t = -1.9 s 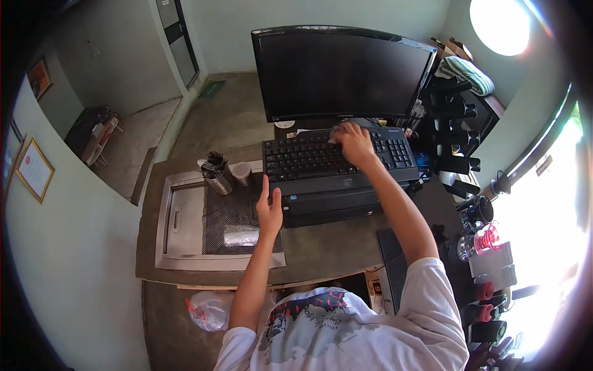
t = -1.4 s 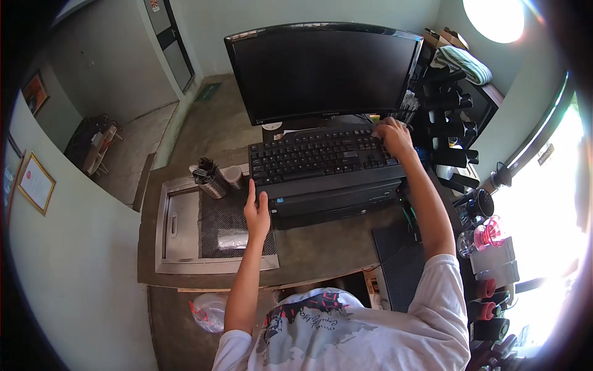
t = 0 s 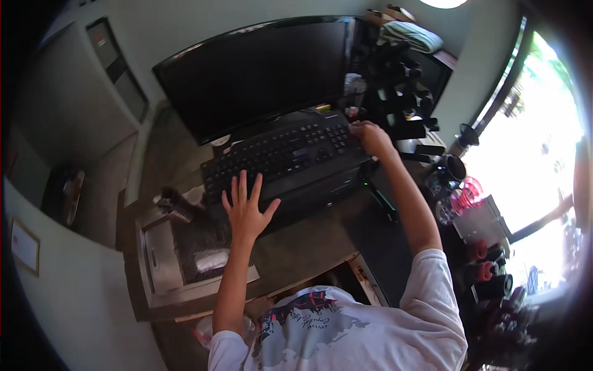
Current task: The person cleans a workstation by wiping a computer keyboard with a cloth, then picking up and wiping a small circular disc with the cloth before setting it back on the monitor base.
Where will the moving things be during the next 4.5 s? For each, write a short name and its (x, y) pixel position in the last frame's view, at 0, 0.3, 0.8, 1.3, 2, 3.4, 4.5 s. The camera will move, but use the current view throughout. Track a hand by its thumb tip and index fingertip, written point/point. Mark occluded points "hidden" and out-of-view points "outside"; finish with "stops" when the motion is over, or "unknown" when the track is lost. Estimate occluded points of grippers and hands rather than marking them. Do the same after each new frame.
small pinkish-gray cloth: (355, 130) (362, 141) (353, 160) (344, 154) (328, 123) (296, 121) (307, 155)
right hand: (358, 133)/(351, 129) (368, 148)/(359, 144) (355, 173)/(347, 162) (346, 163)/(339, 155) (326, 127)/(326, 126) (296, 126)/(294, 124) (312, 160)/(309, 156)

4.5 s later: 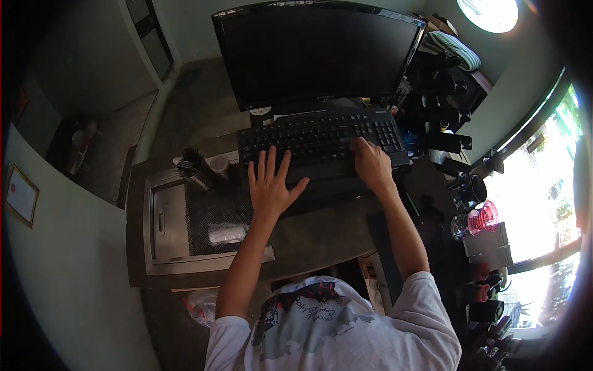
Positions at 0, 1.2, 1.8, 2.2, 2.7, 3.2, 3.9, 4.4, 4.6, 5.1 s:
small pinkish-gray cloth: (355, 145) (327, 169) (375, 159) (258, 179) (378, 158) (389, 156) (388, 157) (387, 156) (388, 156) (254, 204)
right hand: (359, 151)/(356, 146) (336, 182)/(328, 174) (376, 167)/(373, 156) (270, 193)/(259, 185) (382, 170)/(376, 158) (391, 164)/(388, 155) (383, 166)/(387, 156) (381, 164)/(386, 152) (384, 165)/(386, 153) (269, 219)/(255, 207)

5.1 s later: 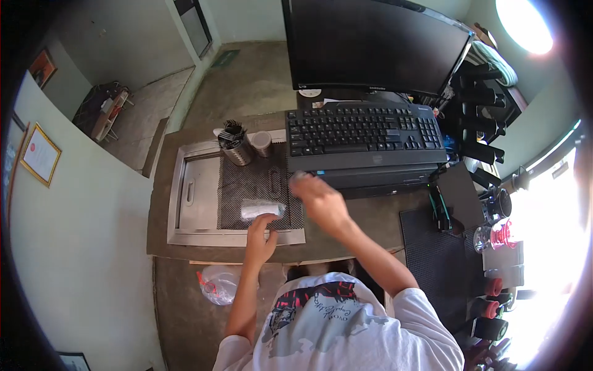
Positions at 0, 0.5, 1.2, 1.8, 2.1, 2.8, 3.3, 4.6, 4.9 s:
small pinkish-gray cloth: (298, 183) (320, 228) (336, 226) (336, 223) (336, 223) (335, 223) (336, 222) (338, 209) (350, 174)
small white patterned disc: (309, 92) (309, 92) (309, 92) hidden hidden hidden (311, 94) (297, 162) (357, 168)
left hand: (273, 231)/(274, 220) (252, 267)/(247, 259) (319, 102)/(313, 101) (326, 108)/(317, 108) (327, 105)/(320, 108) (323, 107)/(321, 105) (306, 88)/(299, 87) (289, 175)/(286, 157) (339, 183)/(343, 165)
right hand: (311, 199)/(299, 186) (323, 224)/(318, 218) (343, 214)/(343, 207) (342, 212)/(343, 207) (342, 212)/(343, 207) (341, 213)/(343, 208) (342, 212)/(344, 208) (340, 214)/(337, 206) (355, 187)/(351, 175)

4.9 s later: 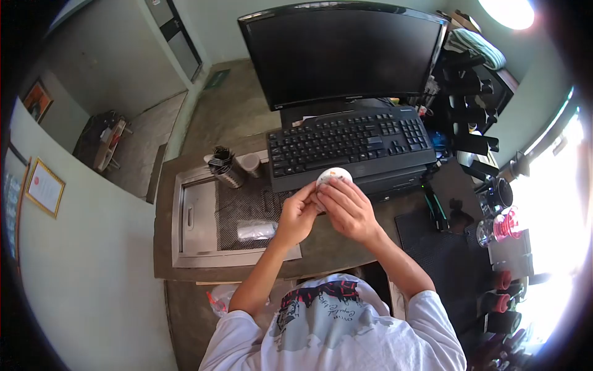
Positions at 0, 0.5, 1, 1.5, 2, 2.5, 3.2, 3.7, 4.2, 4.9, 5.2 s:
small pinkish-gray cloth: (326, 190) (339, 187) (333, 183) (328, 181) (351, 198) (354, 195) (343, 182) (327, 196) (345, 181) (326, 201) (326, 199)
small white patterned disc: (335, 183) (345, 183) (341, 181) (338, 181) (324, 170) (331, 186) (334, 189) stops
left hand: (319, 200)/(321, 182) (334, 201)/(339, 181) (326, 198)/(333, 180) (326, 200)/(332, 182) (313, 189)/(313, 169) (317, 195)/(319, 173) (322, 202)/(325, 182) stops
right hand: (333, 203)/(326, 192) (348, 194)/(343, 183) (344, 190)/(337, 180) (341, 189)/(334, 176) (354, 176)/(344, 167) (350, 181)/(346, 170) (340, 192)/(336, 178) (337, 196)/(332, 185) (346, 189)/(343, 178) (339, 198)/(334, 187) (337, 195)/(333, 185)

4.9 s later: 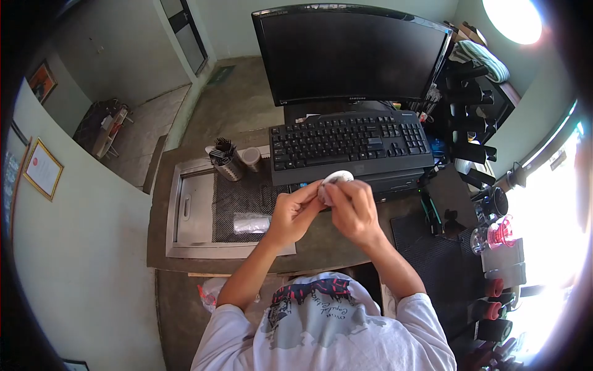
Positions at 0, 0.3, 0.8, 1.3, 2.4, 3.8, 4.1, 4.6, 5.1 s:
small pinkish-gray cloth: (326, 194) (326, 192) (344, 210) (348, 170) (325, 188) (329, 188) (331, 175) (322, 192) (348, 171)
small white patterned disc: (337, 185) (336, 185) (331, 179) (332, 183) (334, 182) (332, 187) (329, 189) (322, 183) (326, 192)
left hand: (323, 197)/(327, 177) (321, 196)/(327, 178) (317, 188)/(320, 173) (323, 191)/(327, 178) (321, 195)/(326, 181) (320, 193)/(324, 173) (317, 191)/(320, 173) (311, 188)/(313, 169) (312, 190)/(314, 173)
right hand: (338, 192)/(335, 180) (337, 190)/(334, 179) (345, 182)/(339, 179) (348, 178)/(348, 165) (337, 191)/(329, 178) (336, 199)/(330, 184) (332, 195)/(327, 178) (332, 198)/(326, 185) (348, 187)/(342, 175)

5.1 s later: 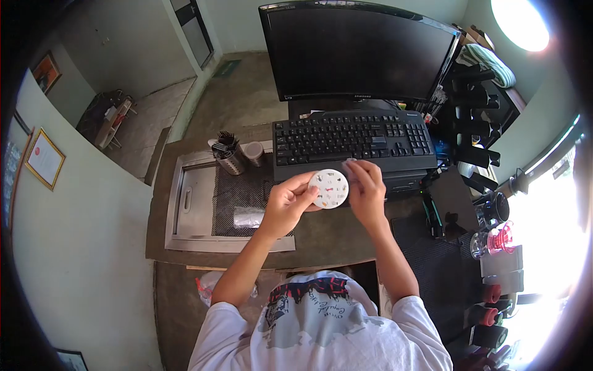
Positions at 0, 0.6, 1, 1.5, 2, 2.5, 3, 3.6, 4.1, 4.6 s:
small pinkish-gray cloth: (350, 169) (336, 218) stops
small white patterned disc: (328, 188) (254, 117) (280, 105) (300, 100) stops
left hand: (313, 186)/(317, 169) (244, 113)/(243, 109) (272, 99)/(271, 98) (293, 94)/(289, 93) (304, 104)/(299, 95) (303, 105)/(297, 96) (248, 164)/(247, 159) (259, 227)/(254, 206) (261, 226)/(260, 204) (254, 230)/(254, 207)
right hand: (350, 185)/(345, 172) (336, 221)/(332, 215) (336, 219)/(335, 215) (337, 217)/(337, 213) (338, 216)/(336, 211) (336, 216)/(336, 212) (337, 220)/(336, 209) (271, 315)/(238, 322) (329, 290)/(302, 295) (323, 288)/(295, 290)

